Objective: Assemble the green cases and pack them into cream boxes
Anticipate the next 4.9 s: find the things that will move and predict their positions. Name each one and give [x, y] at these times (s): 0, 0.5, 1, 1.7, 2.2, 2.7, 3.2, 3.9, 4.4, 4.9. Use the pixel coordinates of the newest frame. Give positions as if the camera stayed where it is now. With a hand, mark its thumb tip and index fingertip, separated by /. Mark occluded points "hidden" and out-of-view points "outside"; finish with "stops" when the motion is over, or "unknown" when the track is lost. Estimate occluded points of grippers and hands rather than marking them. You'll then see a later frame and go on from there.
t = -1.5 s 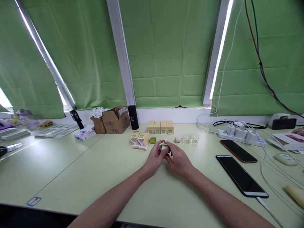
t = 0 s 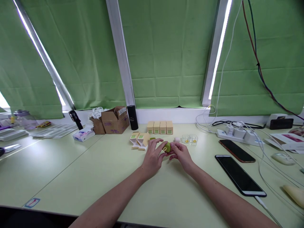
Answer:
green case lid with white insert: [167, 148] [164, 147] [161, 143] [159, 142] [159, 141] [158, 141] [159, 141] [162, 145] stops
clear plastic case base: [186, 139] [186, 139] [184, 140] [177, 140] [168, 152] [168, 149] stops
left hand: [164, 152]/[168, 142] [165, 151]/[164, 142] [162, 143]/[162, 144] [160, 141]/[160, 144] [159, 141]/[159, 143] [159, 141]/[159, 143] [159, 141]/[160, 144] [163, 144]/[163, 146] [165, 146]/[164, 146] [165, 147]/[163, 146]
right hand: [170, 143]/[168, 147] [172, 143]/[168, 147] [186, 141]/[184, 137] [182, 143]/[179, 144] [173, 155]/[170, 146] [168, 153]/[169, 146] [170, 147]/[167, 144] [169, 148]/[166, 144] stops

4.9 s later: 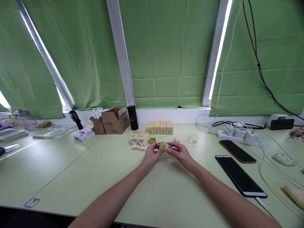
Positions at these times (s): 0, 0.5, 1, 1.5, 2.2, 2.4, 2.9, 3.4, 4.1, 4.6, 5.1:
green case lid with white insert: [163, 146] [163, 148] [165, 147] [166, 145] [166, 144] [168, 144] [169, 144] [165, 146] [165, 151] stops
clear plastic case base: [167, 150] [166, 153] [165, 152] [166, 149] [166, 149] [169, 148] [171, 147] [169, 148] [166, 156] stops
left hand: [166, 148]/[164, 147] [166, 150]/[164, 147] [166, 148]/[163, 143] [167, 149]/[163, 142] [165, 148]/[163, 142] [164, 148]/[163, 141] [164, 147]/[163, 142] [168, 152]/[164, 142] [165, 157]/[166, 147] [166, 158]/[167, 149] [147, 144]/[147, 143]
right hand: [168, 150]/[166, 145] [165, 154]/[165, 147] [166, 153]/[166, 146] [167, 149]/[168, 141] [169, 146]/[167, 141] [172, 144]/[169, 141] [174, 143]/[171, 140] [167, 151]/[171, 138] [176, 145]/[176, 139] [175, 146]/[174, 141] [175, 146]/[174, 141]

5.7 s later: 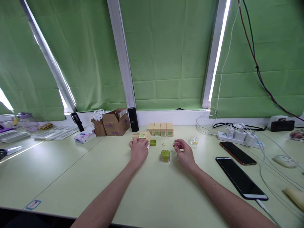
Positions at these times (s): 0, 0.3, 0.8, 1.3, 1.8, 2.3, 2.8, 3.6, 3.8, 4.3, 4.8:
cream box with green label: [144, 136] [156, 132] [170, 138] [170, 147] [162, 149] [161, 150] [159, 139] [162, 141] [163, 141] [165, 145] [163, 143]
left hand: [147, 143]/[150, 145] [156, 146]/[161, 143] [165, 156]/[170, 154] [160, 151]/[158, 139] [159, 151]/[158, 147] [163, 153]/[160, 142] [159, 146]/[153, 136] [158, 143]/[154, 142] [156, 143]/[155, 141] [163, 150]/[161, 141] [161, 147]/[160, 141]
right hand: [175, 146]/[175, 142] [170, 145]/[172, 142] [170, 144]/[171, 139] [171, 153]/[170, 141] [174, 151]/[173, 139] [175, 148]/[175, 139] [173, 150]/[173, 139] [171, 152]/[165, 143] [171, 150]/[166, 141] [171, 150]/[168, 140] [169, 152]/[166, 141]

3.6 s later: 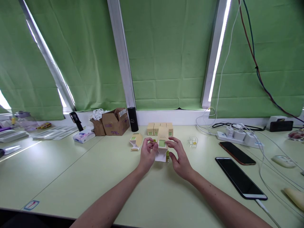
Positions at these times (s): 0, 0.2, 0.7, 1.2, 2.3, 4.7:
left hand: [158, 143]/[154, 142] [156, 143]/[155, 141] [162, 150]/[161, 141] [161, 147]/[160, 140] [163, 150]/[163, 142] unknown

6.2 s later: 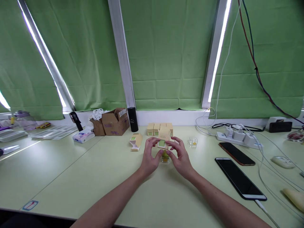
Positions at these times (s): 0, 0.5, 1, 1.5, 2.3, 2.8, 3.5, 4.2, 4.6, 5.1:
green case lid with white insert: [165, 155] [165, 155] [165, 154] [172, 150] [172, 150] [173, 150] [173, 150] [173, 139] [169, 142] [167, 149]
clear plastic case base: [165, 160] [165, 160] [165, 160] [172, 155] [172, 155] [172, 155] [173, 155] [170, 142] [167, 146] [166, 153]
cream box with green label: [163, 139] [159, 138] [152, 140] [161, 151] [162, 151] [163, 151] [163, 157] [165, 159] stops
left hand: [162, 149]/[161, 140] [158, 146]/[154, 137] [154, 142]/[150, 139] [159, 152]/[155, 143] [157, 145]/[158, 146] [156, 148]/[158, 142] [153, 153]/[158, 143] [156, 155]/[162, 145] stops
right hand: [168, 150]/[165, 142] [166, 158]/[160, 146] [167, 159]/[163, 147] [176, 155]/[172, 148] [175, 154]/[173, 149] [175, 154]/[173, 149] [176, 154]/[173, 148] [175, 145]/[174, 137] [172, 148]/[170, 140] [170, 154]/[168, 147]

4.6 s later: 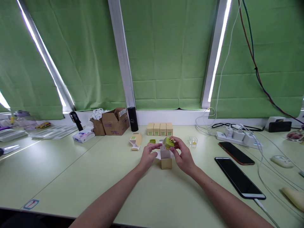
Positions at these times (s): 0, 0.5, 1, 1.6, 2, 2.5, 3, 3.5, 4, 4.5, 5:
green case lid with white insert: [169, 142] [167, 148] [166, 152] [165, 155] stops
clear plastic case base: [167, 146] [166, 153] [166, 156] hidden hidden hidden hidden hidden hidden hidden hidden
left hand: [156, 155]/[162, 145] [157, 155]/[162, 145] [156, 156]/[162, 145] [157, 156]/[162, 145] [157, 156]/[163, 145] [157, 155]/[162, 145] [157, 150]/[162, 145] [159, 153]/[162, 146] [163, 151]/[162, 147] [163, 153]/[162, 147] [163, 154]/[161, 148]
right hand: [172, 148]/[170, 139] [170, 153]/[168, 147] [170, 158]/[167, 152] [168, 153]/[167, 156] [167, 154]/[166, 156] [168, 153]/[166, 156] [176, 144]/[175, 144] [177, 151]/[175, 144] [178, 153]/[174, 143] [176, 153]/[174, 143] [171, 151]/[172, 144]

